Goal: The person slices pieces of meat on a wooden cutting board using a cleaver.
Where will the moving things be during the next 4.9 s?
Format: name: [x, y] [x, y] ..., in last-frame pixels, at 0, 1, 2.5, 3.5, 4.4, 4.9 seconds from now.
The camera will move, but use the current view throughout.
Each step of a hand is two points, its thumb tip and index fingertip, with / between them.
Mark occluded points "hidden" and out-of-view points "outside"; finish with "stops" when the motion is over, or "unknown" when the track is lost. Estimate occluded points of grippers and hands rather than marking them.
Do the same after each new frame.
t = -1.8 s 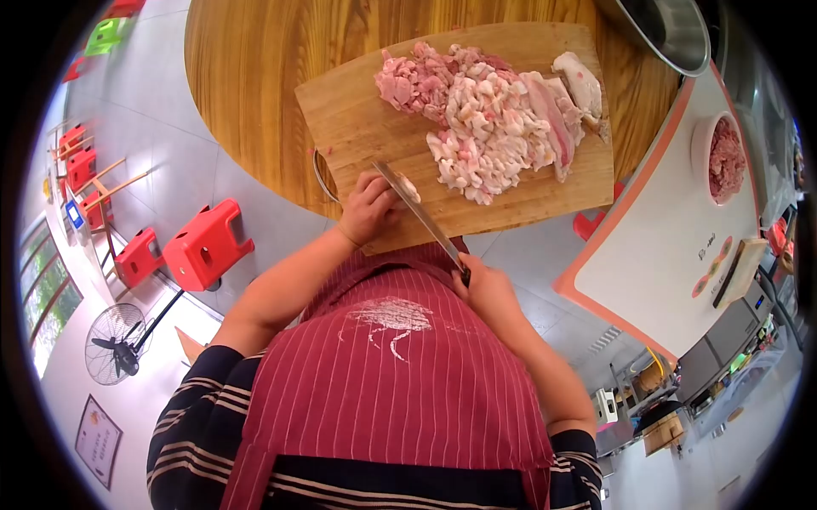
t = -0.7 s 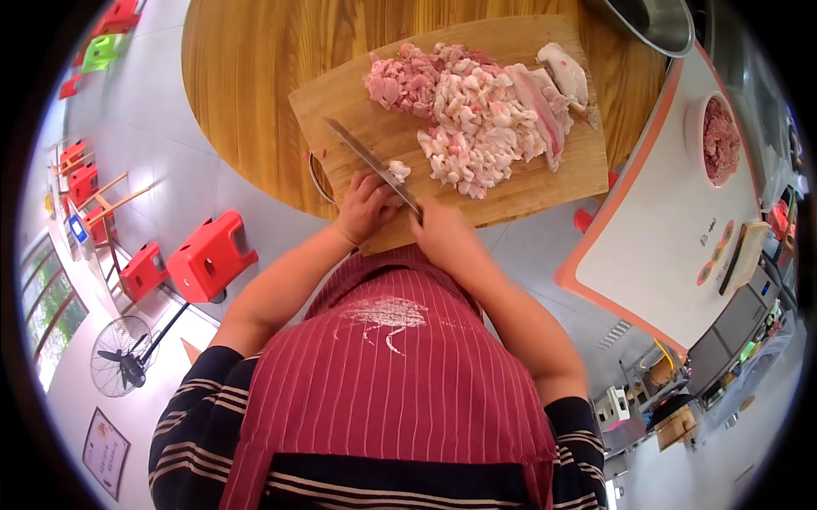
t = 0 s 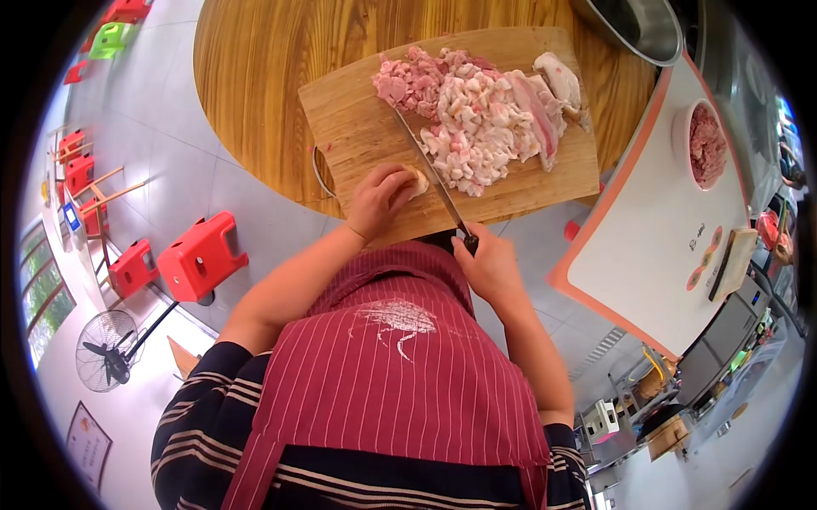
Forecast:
steel cleaver with black handle: [430, 167] [410, 185] [438, 113] [414, 198] [411, 198] [353, 156]
chunk of white pork fat: [411, 181] [410, 177] [394, 185] [392, 178] [389, 181] [384, 176]
left hand: [411, 190]/[410, 176] [410, 186]/[409, 170] [383, 222]/[393, 214] [396, 195]/[399, 180] stops
right hand: [456, 241]/[463, 228] [442, 249]/[453, 238] [456, 194]/[465, 192] [458, 251]/[468, 242] [454, 255]/[466, 245] [406, 199]/[416, 197]

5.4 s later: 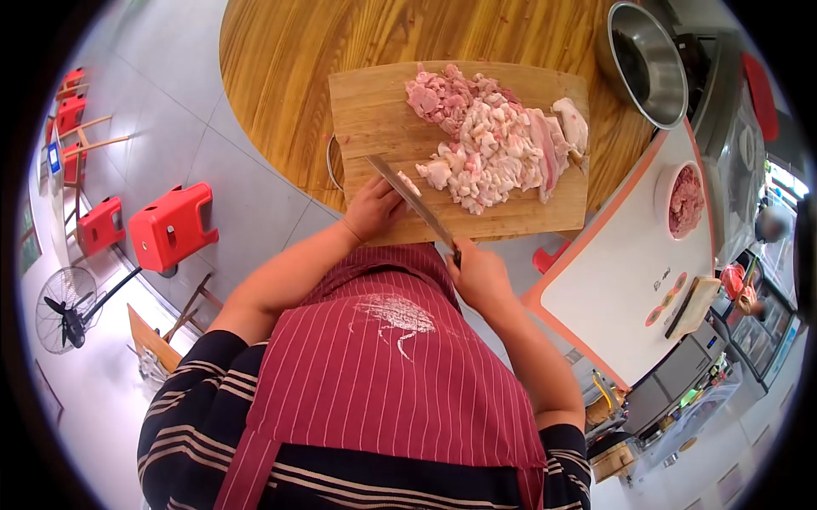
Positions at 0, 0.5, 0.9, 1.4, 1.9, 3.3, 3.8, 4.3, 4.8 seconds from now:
steel cleaver with black handle: [412, 200] [369, 148] [403, 187] [379, 163] [419, 197] [385, 143] [415, 214] [387, 143] [419, 223]
right hand: [448, 257]/[458, 250] [408, 199]/[419, 196] [439, 241]/[449, 231] [412, 219]/[423, 216] [436, 233]/[445, 222] [415, 195]/[424, 192] [444, 276]/[454, 271] [420, 195]/[429, 193] [444, 284]/[452, 276]

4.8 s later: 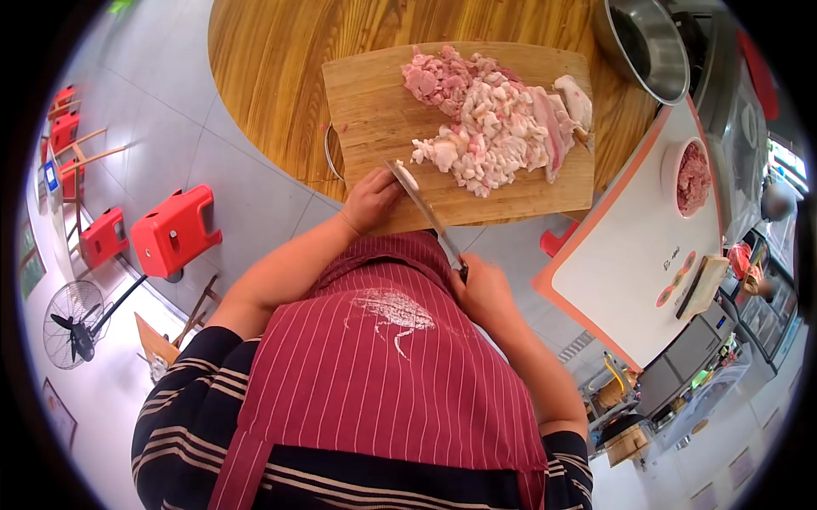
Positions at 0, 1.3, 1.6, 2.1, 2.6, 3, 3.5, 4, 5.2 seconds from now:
steel cleaver with black handle: [424, 209] [429, 200] [421, 187] [417, 174] [389, 129] [418, 187] [406, 119] [420, 192] [406, 162]
right hand: [453, 271]/[461, 262] [462, 261]/[472, 258] [455, 244]/[463, 241] [445, 228]/[454, 226] [418, 181]/[428, 181] [452, 252]/[460, 243] [431, 176]/[440, 177] [446, 255]/[454, 247] [432, 209]/[441, 203]

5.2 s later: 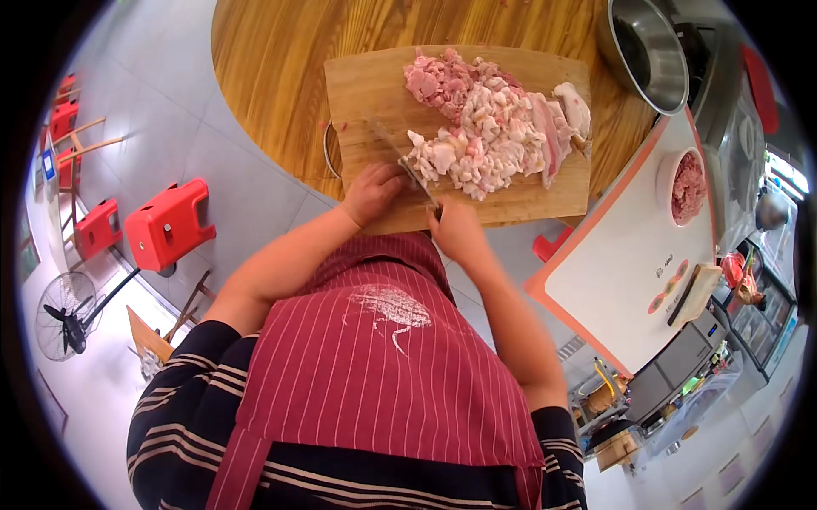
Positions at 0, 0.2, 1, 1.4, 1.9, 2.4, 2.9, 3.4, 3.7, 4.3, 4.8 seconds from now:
steel cleaver with black handle: [403, 163] [434, 131] [415, 115] [419, 192] [418, 188] [441, 106] [499, 140] [446, 153] [440, 161] [419, 203] [419, 129]
chunk of white pork fat: [406, 170] [407, 175] [407, 176] [405, 174] [404, 173] [423, 175] hidden hidden hidden hidden hidden
chunk of white pork fat: [440, 157] [440, 157] [440, 157] [440, 157] [440, 157] [437, 155] [433, 153] [413, 160] [401, 164] stops
left hand: [399, 188]/[405, 179] [400, 189]/[409, 180] [400, 190]/[408, 181] [401, 189]/[404, 182] [399, 188]/[405, 179] [421, 191]/[430, 182] [436, 170]/[441, 156] [406, 171]/[404, 157] stops
right hand: [428, 211]/[437, 205] [440, 196]/[449, 199] [428, 174]/[438, 176] [438, 256]/[445, 250] [436, 250]/[442, 247] [449, 173]/[456, 171] [481, 216]/[483, 218] [455, 217]/[461, 222] [455, 224]/[465, 224] [440, 269]/[452, 264] [428, 189]/[437, 186]

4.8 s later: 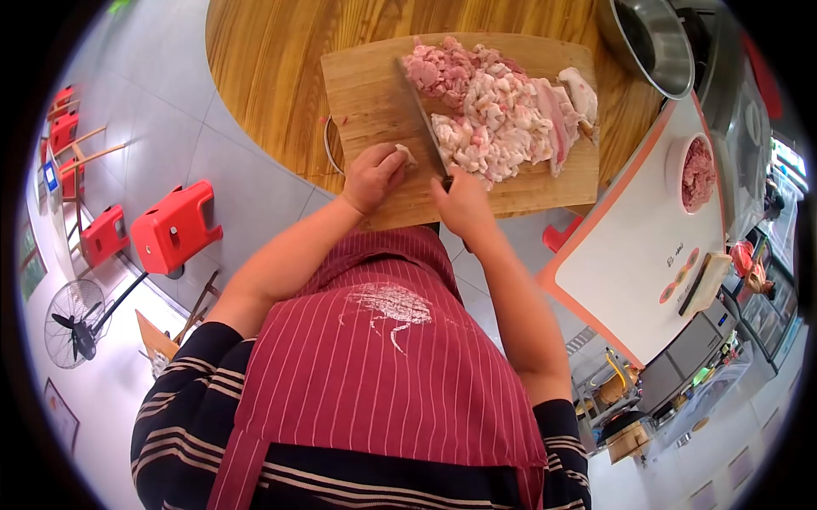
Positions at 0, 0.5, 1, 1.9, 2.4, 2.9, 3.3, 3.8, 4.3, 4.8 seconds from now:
steel cleaver with black handle: [421, 120] [414, 178] [406, 159] [405, 168] [383, 125] [414, 184] [374, 126] [411, 182] [392, 103] [407, 179]
right hand: [433, 181]/[442, 177] [440, 244]/[450, 240] [435, 221]/[446, 217] [438, 232]/[450, 231] [417, 181]/[428, 179] [442, 248]/[452, 241] [409, 179]/[418, 180] [442, 245]/[451, 243] [413, 163]/[426, 164] [437, 241]/[447, 239]

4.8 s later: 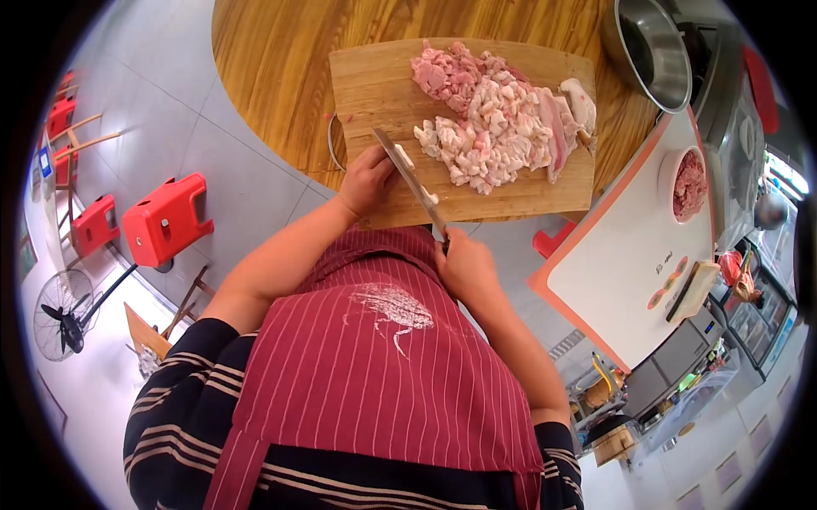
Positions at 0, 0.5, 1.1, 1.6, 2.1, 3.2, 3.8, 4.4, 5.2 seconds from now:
steel cleaver with black handle: [410, 180] [414, 180] [417, 162] [388, 150] [370, 122] [428, 181] [390, 154] [381, 104] [393, 168]
right hand: [437, 242]/[447, 241] [438, 239]/[446, 237] [432, 208]/[441, 204] [424, 214]/[433, 213] [406, 179]/[416, 178] [439, 228]/[451, 222] [407, 221]/[418, 218] [400, 163]/[411, 166] [405, 232]/[417, 231]

